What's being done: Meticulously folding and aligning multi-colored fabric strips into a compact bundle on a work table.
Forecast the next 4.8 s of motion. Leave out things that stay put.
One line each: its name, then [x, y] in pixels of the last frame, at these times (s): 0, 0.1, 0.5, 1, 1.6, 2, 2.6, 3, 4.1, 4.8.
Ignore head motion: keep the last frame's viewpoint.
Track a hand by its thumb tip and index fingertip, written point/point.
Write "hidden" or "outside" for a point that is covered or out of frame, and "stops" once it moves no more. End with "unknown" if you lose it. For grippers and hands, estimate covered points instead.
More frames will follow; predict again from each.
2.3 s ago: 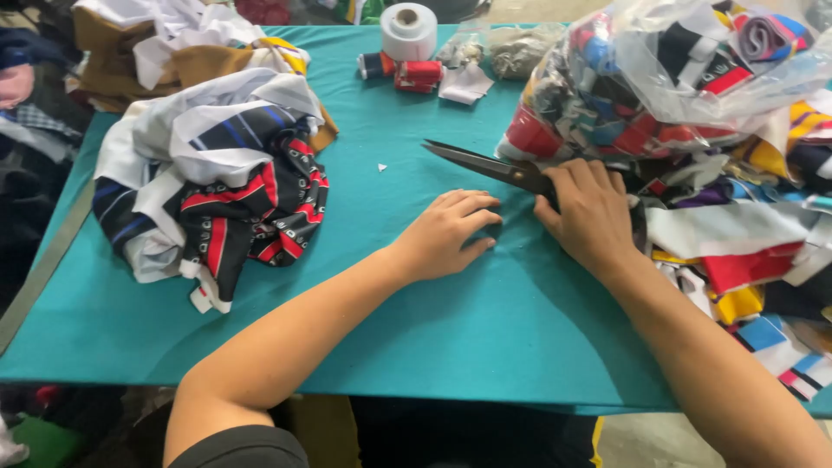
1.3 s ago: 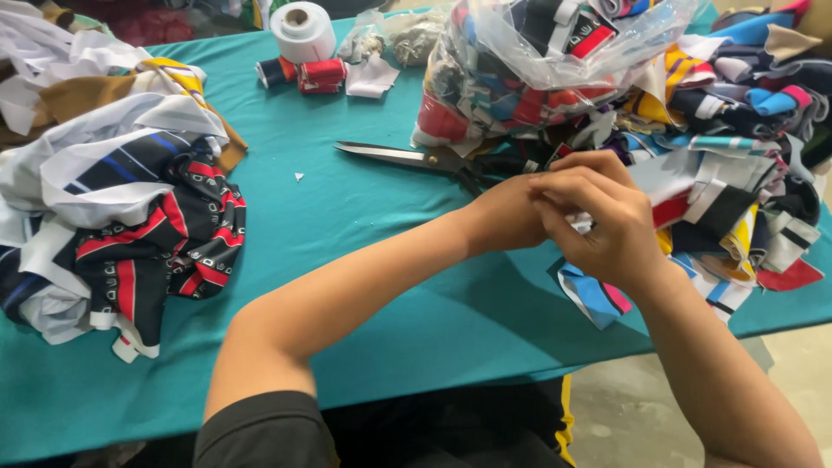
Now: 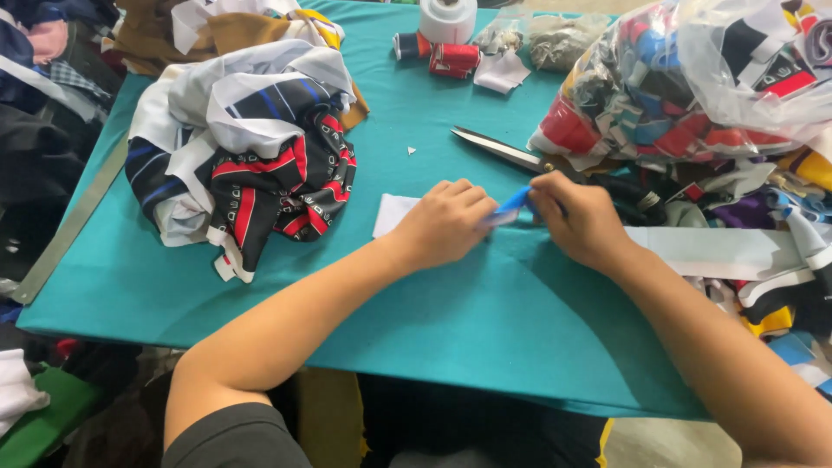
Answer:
blue, black and pink striped fabric strip: [510, 208] [499, 191] [434, 165] [444, 154] [491, 186] [522, 187] [537, 176] [536, 176] [485, 203] [537, 166]
left hand: [489, 222]/[489, 209] [468, 196]/[475, 184] [403, 168]/[416, 109] [377, 142]/[391, 105] [482, 211]/[478, 150] [458, 174]/[460, 173] [504, 126]/[529, 134] [523, 132]/[546, 138] [383, 147]/[414, 107] [490, 147]/[500, 159]
right hand: [530, 196]/[524, 189] [525, 189]/[521, 183] [445, 171]/[438, 166] [508, 210]/[501, 179] [478, 162]/[473, 174] [531, 178]/[519, 182] [528, 199]/[523, 221] [515, 213]/[519, 230] [538, 208]/[523, 217] [552, 198]/[549, 192]

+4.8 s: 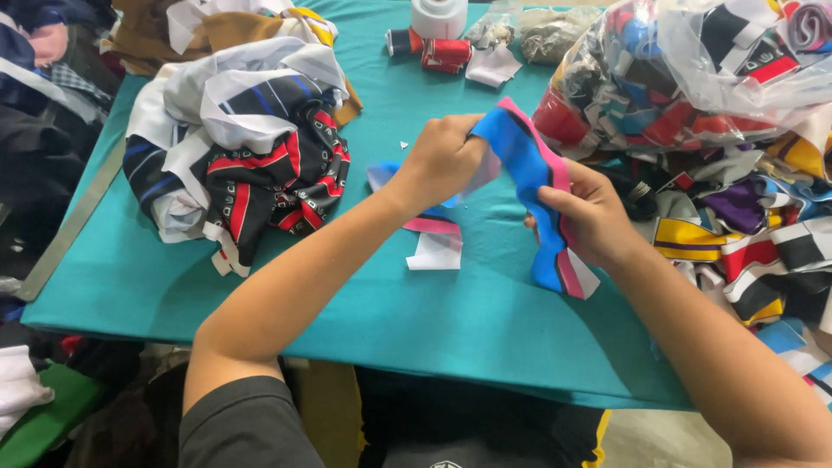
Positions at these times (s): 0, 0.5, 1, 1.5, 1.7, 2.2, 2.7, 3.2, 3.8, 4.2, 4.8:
blue, black and pink striped fabric strip: [524, 159] [573, 156] [469, 144] [462, 208] [467, 208] [444, 228] [401, 212] [461, 206] [478, 199] [476, 198] [471, 194]
left hand: [478, 140]/[489, 153] [575, 114]/[631, 60] [324, 123]/[331, 15] [401, 221]/[414, 151] [415, 222]/[429, 173] [348, 195]/[359, 175] [482, 237]/[491, 225] [437, 183]/[441, 183] [433, 184]/[439, 182] [453, 193]/[439, 159] [440, 179]/[431, 186]
right hand: [539, 190]/[535, 183] [540, 220]/[518, 202] [604, 190]/[595, 208] [527, 206]/[518, 215] [526, 204]/[512, 198] [516, 207]/[497, 199] [551, 175]/[540, 170] [505, 222]/[505, 210] [552, 216]/[548, 210] [563, 195]/[566, 198] [546, 192]/[548, 179]

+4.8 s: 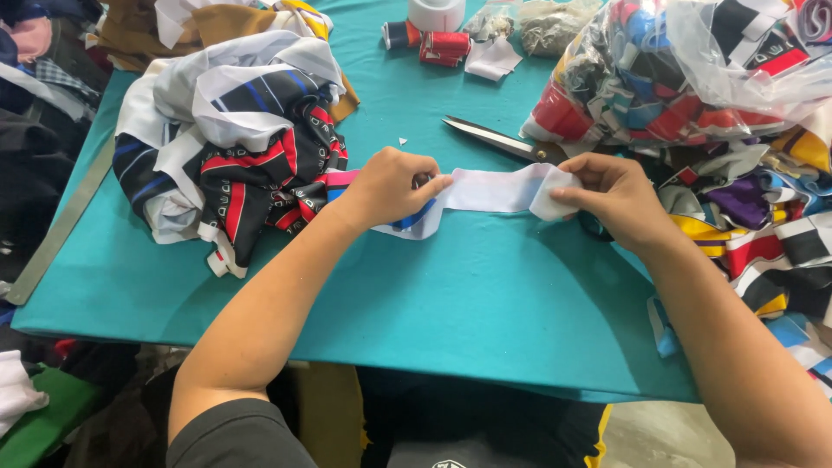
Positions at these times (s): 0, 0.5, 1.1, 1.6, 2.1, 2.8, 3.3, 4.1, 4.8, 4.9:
blue, black and pink striped fabric strip: [474, 192] [484, 191] [488, 191] [496, 192] [496, 193] [492, 205] [488, 210] [444, 148] [446, 185] [468, 195]
left hand: [442, 177]/[433, 185] [463, 181]/[470, 180] [477, 197]/[489, 206] [473, 194]/[494, 199] [495, 213]/[498, 199] [497, 213]/[500, 210] [492, 216]/[497, 215] outside/[338, 1] [247, 120]/[277, 116] [268, 141]/[297, 136]
right hand: [550, 190]/[553, 177] [526, 212]/[531, 157] [549, 211]/[519, 193] [538, 206]/[520, 180] [523, 204]/[520, 198] [505, 216]/[504, 216] [499, 229]/[501, 227] [528, 275]/[542, 286] [619, 243]/[605, 253] [645, 239]/[644, 256]

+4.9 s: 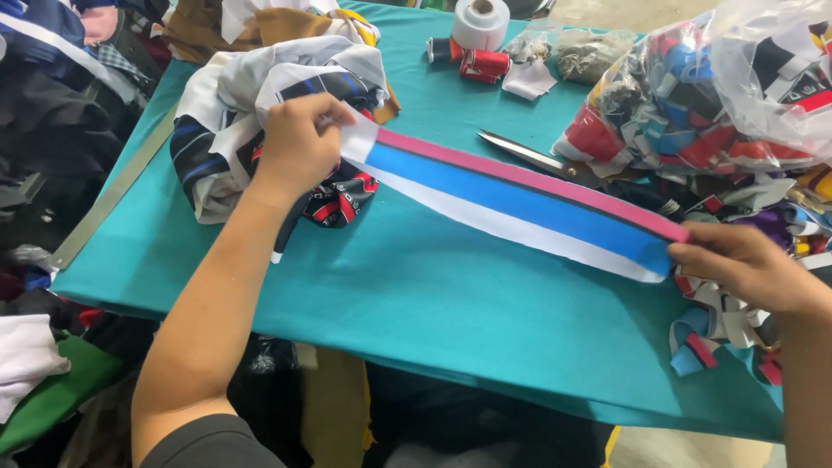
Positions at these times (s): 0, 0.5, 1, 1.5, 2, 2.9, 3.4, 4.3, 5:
blue, black and pink striped fabric strip: [507, 198] [517, 214] [521, 213] [534, 216] [575, 217] [591, 221] [592, 227] [466, 225] [476, 217]
left hand: [326, 129]/[353, 127] [381, 165]/[401, 162] [395, 168]/[405, 169] [390, 164]/[407, 167] [392, 170]/[406, 176] [411, 189]/[425, 176] [408, 198]/[419, 181] [408, 200]/[420, 182] [420, 200]/[416, 182]
right hand: [674, 255]/[671, 272] [717, 230]/[713, 225] [635, 234]/[654, 257] [674, 231]/[689, 239] [745, 224]/[747, 226] [777, 218]/[782, 220] [774, 208]/[783, 209] [420, 195]/[421, 193] [544, 221]/[527, 193]

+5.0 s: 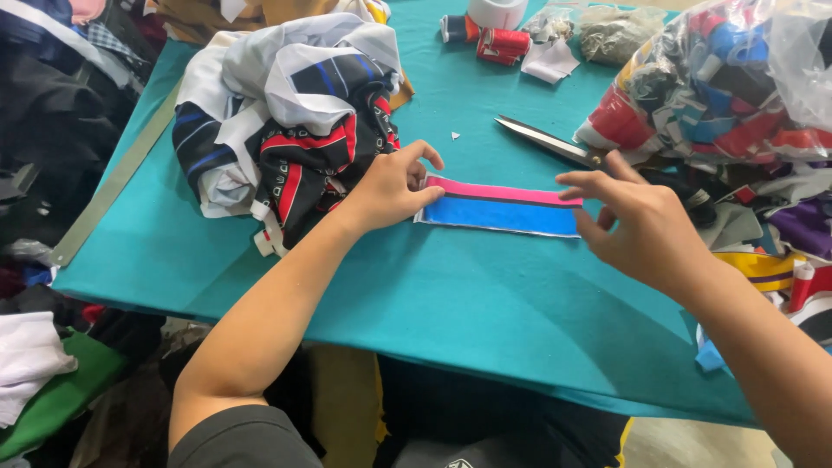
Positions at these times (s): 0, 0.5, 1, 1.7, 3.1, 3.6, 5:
blue, black and pink striped fabric strip: [501, 209] [507, 208] [508, 209] [503, 210] [527, 186] [530, 194] [535, 222]
left hand: [441, 192]/[437, 173] [444, 197]/[428, 180] [441, 200]/[433, 196] [438, 191]/[447, 177] [448, 182]/[449, 178] [449, 191]/[451, 190] [460, 242]/[473, 242]
right hand: [577, 215]/[561, 186] [611, 185]/[605, 164] [578, 194]/[575, 184] [571, 203]/[579, 199] [600, 192]/[600, 178] [604, 191]/[598, 182] [599, 191]/[599, 188]

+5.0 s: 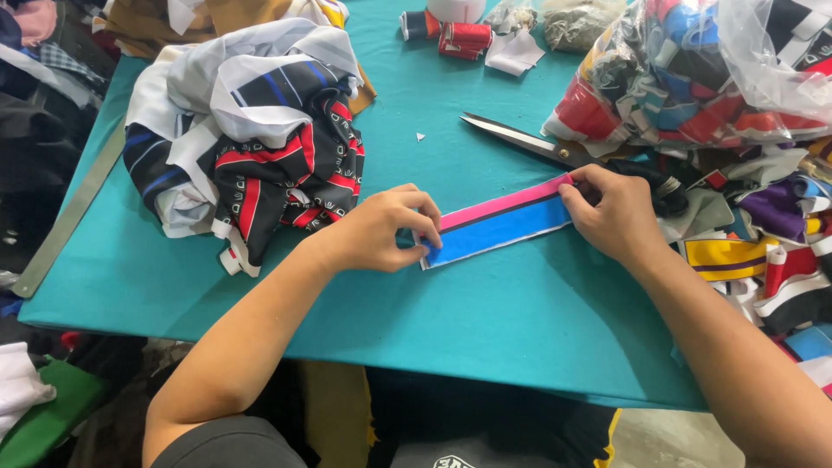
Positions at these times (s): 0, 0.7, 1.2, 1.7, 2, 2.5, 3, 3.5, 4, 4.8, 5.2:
blue, black and pink striped fabric strip: [499, 222] [496, 225] [530, 217] [539, 218] [537, 217] [540, 213] [554, 206] [515, 215] [490, 229] [459, 241] [481, 232]
left hand: [424, 249]/[435, 248] [423, 256]/[421, 255] [503, 258]/[507, 241] [536, 234]/[536, 208] [536, 233]/[547, 196] [550, 253]/[572, 196] [541, 255]/[559, 225] [445, 197]/[486, 190] [454, 190]/[430, 228] [444, 215]/[459, 216] [430, 237]/[453, 254]
right hand: [564, 187]/[565, 182] [559, 188]/[562, 182] [560, 191]/[565, 180] [564, 187]/[566, 164] [565, 190]/[567, 165] [580, 193]/[581, 169] [591, 185]/[592, 165] [590, 173]/[591, 161] [531, 198]/[528, 178] [481, 234]/[467, 220] [550, 245]/[510, 205]

